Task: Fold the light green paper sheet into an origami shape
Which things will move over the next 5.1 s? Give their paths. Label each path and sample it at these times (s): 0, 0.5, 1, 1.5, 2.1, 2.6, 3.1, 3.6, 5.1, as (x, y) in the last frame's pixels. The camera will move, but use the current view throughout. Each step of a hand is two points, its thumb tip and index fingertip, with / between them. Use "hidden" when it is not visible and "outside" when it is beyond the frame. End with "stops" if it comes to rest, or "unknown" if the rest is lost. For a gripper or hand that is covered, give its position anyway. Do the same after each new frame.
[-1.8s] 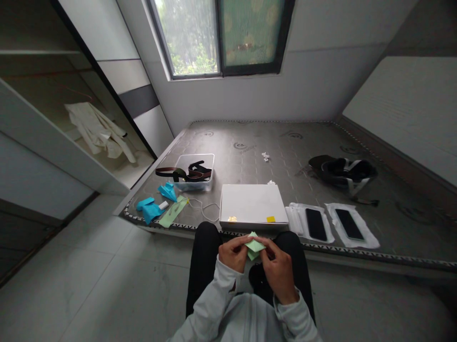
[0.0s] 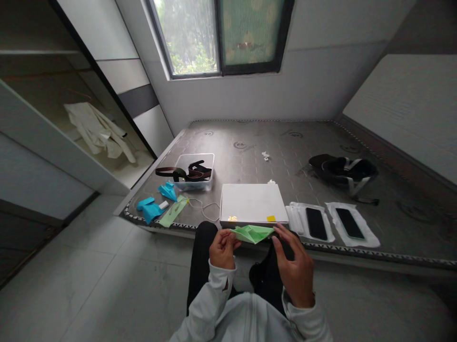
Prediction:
light green origami paper: (253, 234) (255, 238) (260, 238) (259, 241) (260, 241) (261, 244) (261, 245) (261, 248) (256, 247)
left hand: (234, 231)/(231, 233) (243, 238)/(242, 240) (246, 239)/(247, 241) (246, 238)/(246, 241) (246, 239)/(245, 242) (247, 240)/(245, 243) (248, 240)/(246, 244) (249, 241)/(247, 245) (254, 242)/(252, 241)
right hand: (275, 240)/(274, 229) (265, 240)/(258, 232) (259, 242)/(253, 235) (263, 243)/(261, 241) (263, 241)/(265, 236) (262, 244)/(263, 234) (260, 246)/(264, 242) (265, 249)/(264, 251) (258, 247)/(261, 234)

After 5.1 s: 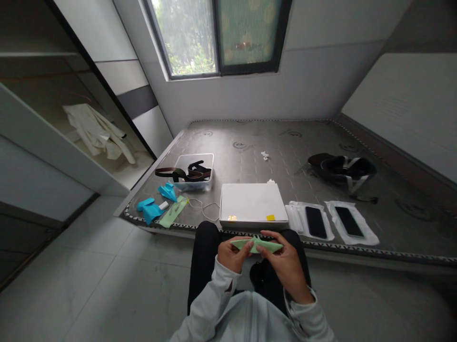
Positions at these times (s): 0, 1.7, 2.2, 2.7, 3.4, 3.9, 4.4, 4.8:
light green origami paper: (256, 246) hidden hidden (256, 260) (253, 239) (256, 231) (274, 196) (273, 195)

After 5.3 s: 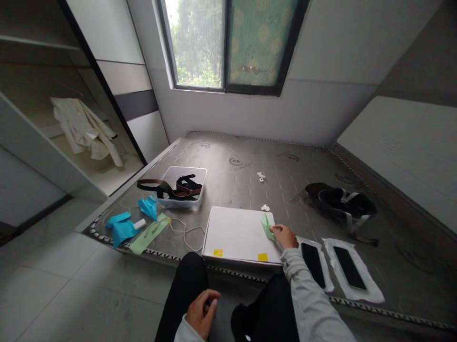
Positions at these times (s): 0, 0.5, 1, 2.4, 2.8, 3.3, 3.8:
light green origami paper: (268, 228) (262, 229) (247, 300) (243, 336) (244, 333) outside (247, 336)
left hand: (217, 297)/(219, 298) (215, 301)/(218, 303) (243, 314)/(241, 301) (232, 323)/(231, 307) (234, 326)/(231, 313) (237, 332)/(238, 315) (238, 326)/(241, 314)
right hand: (272, 228)/(273, 228) (264, 231)/(265, 234) (242, 309)/(243, 309) outside/(254, 322) outside/(247, 325) outside/(253, 319) (250, 338)/(254, 307)

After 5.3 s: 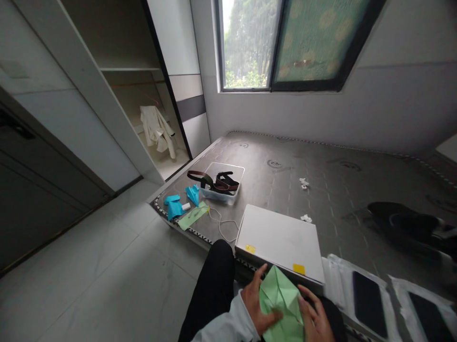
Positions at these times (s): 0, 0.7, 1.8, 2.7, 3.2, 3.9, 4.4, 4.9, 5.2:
light green origami paper: (281, 306) (277, 302) (268, 303) (290, 320) (291, 322) (282, 301) (283, 302) (267, 289) (285, 311)
left hand: (282, 316)/(264, 267) (262, 277)/(257, 281) (245, 271)/(246, 264) (252, 281)/(263, 304) (269, 304)/(269, 295) (255, 271)/(254, 283) (245, 267)/(242, 279) (245, 273)/(244, 282) (258, 300)/(258, 314)
right hand: (301, 295)/(298, 288) (290, 306)/(297, 283) (293, 302)/(290, 288) (340, 304)/(326, 291) (352, 304)/(336, 303) (316, 302)/(300, 297) (371, 323)/(333, 291) (324, 313)/(286, 283) (306, 300)/(295, 281)

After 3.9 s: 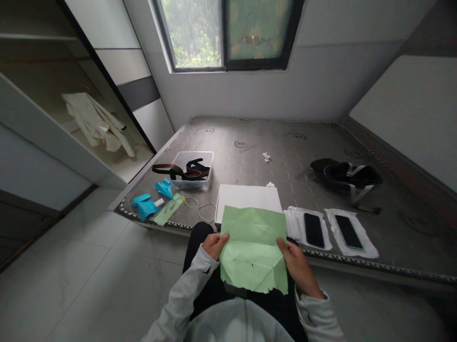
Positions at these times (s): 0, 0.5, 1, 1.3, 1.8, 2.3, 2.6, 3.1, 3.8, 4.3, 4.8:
light green origami paper: (254, 248) (254, 248) (242, 244) (257, 254) (259, 271) (241, 223) (262, 235) (271, 243) (269, 238) (254, 248) (268, 250)
left hand: (231, 234)/(232, 244) (222, 234)/(222, 244) (222, 238)/(223, 246) (236, 254)/(238, 264) (246, 244)/(249, 243) (238, 236)/(240, 228) (265, 265)/(275, 248) (247, 254)/(256, 252) (250, 238)/(245, 231) (250, 243)/(249, 233) (238, 246)/(239, 226)
right hand: (277, 239)/(268, 241) (309, 237)/(288, 228) (283, 244)/(256, 235) (270, 240)/(264, 232) (256, 253)/(254, 244) (257, 267)/(259, 235) (267, 250)/(264, 243) (275, 243)/(280, 229) (262, 249)/(261, 242) (263, 258)/(257, 236) (277, 246)/(270, 237)

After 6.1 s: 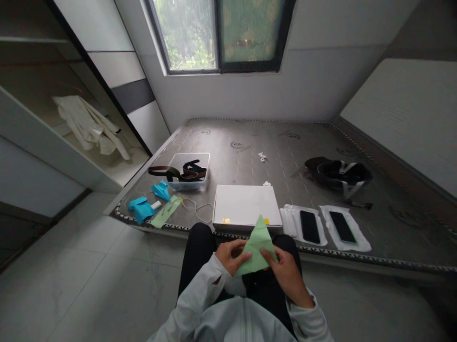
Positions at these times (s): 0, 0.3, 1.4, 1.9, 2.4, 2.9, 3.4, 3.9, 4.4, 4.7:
light green origami paper: (258, 250) (252, 246) (247, 235) (246, 241) (246, 239) (253, 251) (255, 256) (258, 271) (254, 256) (255, 255)
left hand: (252, 253)/(252, 245) (247, 243)/(248, 244) (253, 239)/(250, 236) (252, 243)/(251, 237) (250, 241)/(252, 241) (243, 242)/(246, 231) (238, 246)/(248, 240) (248, 249)/(253, 248) (245, 243)/(247, 236) (245, 244)/(248, 238)
right hand: (261, 249)/(257, 249) (261, 245)/(265, 235) (256, 249)/(253, 233) (251, 253)/(249, 235) (252, 253)/(248, 234) (267, 246)/(260, 235) (278, 247)/(264, 240) (266, 248)/(259, 243) (270, 273)/(263, 255) (268, 260)/(264, 259)

